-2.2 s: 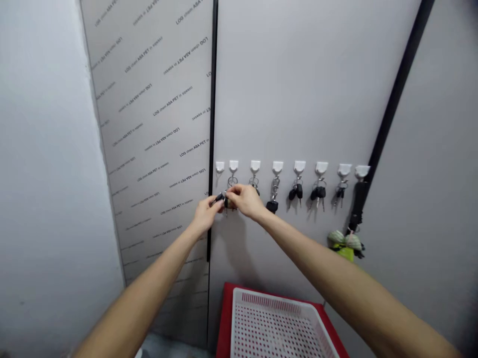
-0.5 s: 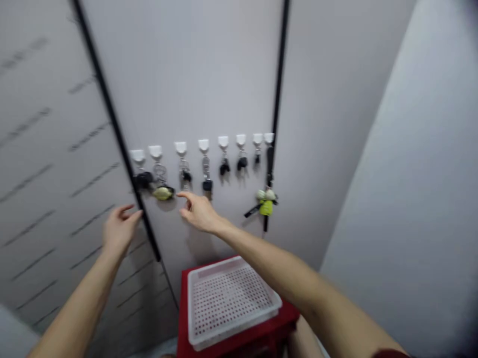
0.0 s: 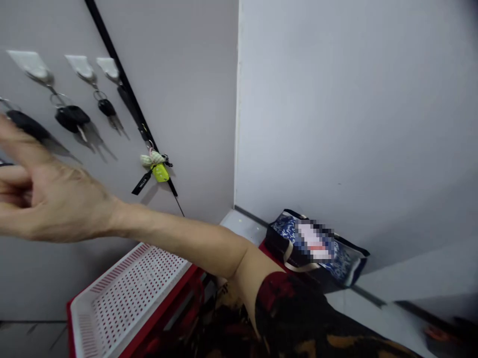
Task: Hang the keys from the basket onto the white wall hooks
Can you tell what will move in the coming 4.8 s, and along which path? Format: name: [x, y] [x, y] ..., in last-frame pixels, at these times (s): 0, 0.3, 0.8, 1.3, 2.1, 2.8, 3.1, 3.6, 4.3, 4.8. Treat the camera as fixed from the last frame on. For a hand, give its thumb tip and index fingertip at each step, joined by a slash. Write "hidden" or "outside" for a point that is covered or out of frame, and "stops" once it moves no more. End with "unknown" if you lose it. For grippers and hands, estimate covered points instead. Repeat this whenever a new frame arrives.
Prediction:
keychain with brass ornament: outside outside outside outside outside outside outside hidden outside [125, 280]
black keys on metal clip: outside outside outside outside outside hidden hidden outside outside [119, 285]

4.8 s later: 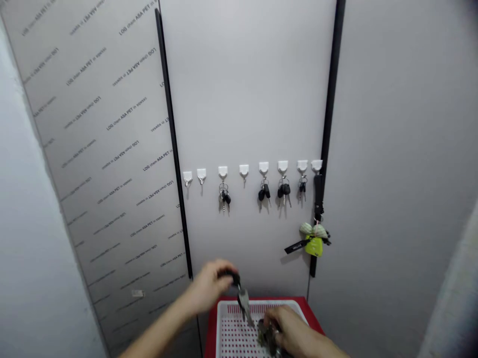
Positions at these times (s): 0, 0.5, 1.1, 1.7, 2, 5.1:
keychain with brass ornament: [266, 336] [267, 336] [277, 335] stops
bunch of black and silver keys: [225, 197] [225, 197] [230, 188] [255, 253] [270, 343] hidden
black keys on metal clip: [276, 343] [281, 350] [288, 356] [288, 356] hidden hidden
pair of black-headed keys: [264, 192] [264, 192] [263, 191] [264, 247] hidden hidden
small black-headed keys: [302, 187] [302, 187] [302, 187] [302, 187] [302, 187] [311, 178]
left hand: [231, 283]/[240, 278] [232, 245]/[228, 230] [233, 189]/[230, 191] [252, 252]/[255, 250] [259, 343]/[264, 331] unknown
right hand: [285, 339]/[267, 334] [290, 354]/[278, 352] [266, 191]/[267, 188] [270, 249]/[268, 252] [289, 267]/[286, 263] [311, 175]/[309, 178]

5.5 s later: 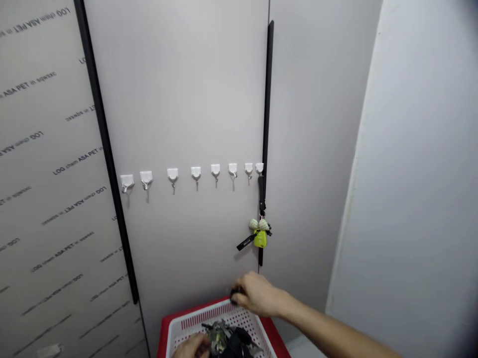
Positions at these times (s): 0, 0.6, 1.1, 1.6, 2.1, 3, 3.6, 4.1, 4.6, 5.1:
green charm keychain with black strap: [260, 230] [260, 204] [231, 313] outside outside outside outside [240, 345] [255, 241] [257, 229]
right hand: [236, 277]/[237, 278] [267, 171]/[264, 177] [237, 266]/[238, 275] [236, 278]/[249, 291] [250, 202]/[245, 230] [230, 328]/[234, 345] [244, 339]/[241, 334] [246, 274]/[246, 275] [273, 187]/[269, 179] [261, 181]/[258, 176]

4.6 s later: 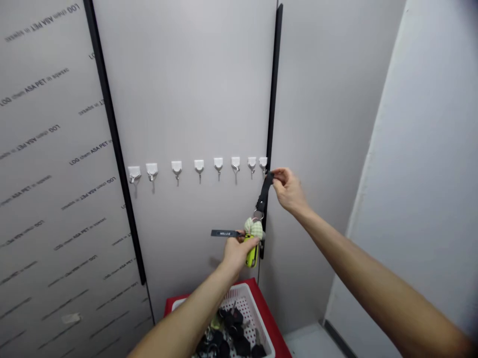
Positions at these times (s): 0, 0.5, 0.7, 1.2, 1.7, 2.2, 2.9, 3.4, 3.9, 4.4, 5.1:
keychain with brass ornament: [217, 322] [217, 322] [217, 322] [217, 322] [217, 322] [213, 320] [216, 302] [235, 236] [253, 187] [253, 194] [253, 194]
green charm keychain with black strap: [253, 232] [257, 222] stops
left hand: [258, 238]/[253, 236] [264, 223]/[260, 228] [260, 230]/[257, 232] [246, 248]/[245, 244] [207, 328]/[214, 316] [204, 317]/[207, 300] [214, 289]/[220, 291] [229, 244]/[228, 230] [252, 202]/[251, 185] [217, 281]/[221, 271] [216, 328]/[220, 305]
right hand: [275, 180]/[272, 173] [264, 175]/[261, 170] [264, 177]/[264, 172] [263, 201]/[260, 196] [226, 327]/[220, 310] [224, 312]/[220, 301] [220, 277]/[220, 282] [239, 219]/[239, 221] [256, 172]/[255, 172] [244, 240]/[236, 234] [224, 307]/[221, 310]

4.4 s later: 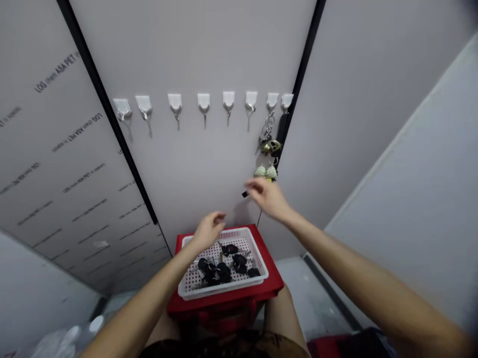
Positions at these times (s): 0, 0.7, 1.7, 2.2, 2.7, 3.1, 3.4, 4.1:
black keys on metal clip: hidden hidden hidden hidden hidden [223, 250] [223, 233] [221, 228]
pair of black-headed keys: [229, 250] [227, 248] [248, 115] [247, 133] stops
left hand: [223, 225]/[227, 217] [221, 258]/[224, 242] [251, 123]/[251, 111] [230, 181]/[231, 169] [207, 262]/[213, 257] [209, 255]/[216, 249] [223, 239]/[224, 230] [219, 200]/[224, 199]
right hand: [252, 190]/[245, 185] [228, 244]/[225, 246] [258, 99]/[256, 97] [256, 142]/[252, 136] [220, 275]/[210, 268] [221, 246]/[220, 249] [222, 226]/[222, 230] [222, 209]/[218, 211]

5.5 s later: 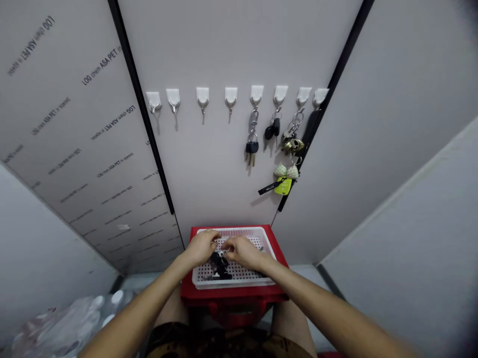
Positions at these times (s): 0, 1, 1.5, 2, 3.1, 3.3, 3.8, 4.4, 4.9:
bunch of black and silver keys: hidden [219, 275] [219, 275] [219, 275] [223, 247] [219, 230] [215, 205] [199, 115] [202, 128]
small black-headed keys: [220, 260] [226, 206] [226, 117] [227, 131] stops
left hand: [214, 244]/[221, 240] [231, 210]/[233, 213] [229, 120]/[232, 124] [223, 174]/[226, 171] [218, 242]/[223, 234] [223, 238]/[226, 223] [216, 211]/[219, 205] [202, 114]/[201, 121] [207, 183]/[209, 184]
right hand: [226, 254]/[221, 252] [232, 198]/[234, 199] [235, 103]/[231, 103] [240, 150]/[233, 143] [229, 244]/[219, 240] [225, 228]/[219, 222] [220, 197]/[216, 193] [205, 102]/[198, 102] [229, 174]/[222, 173]

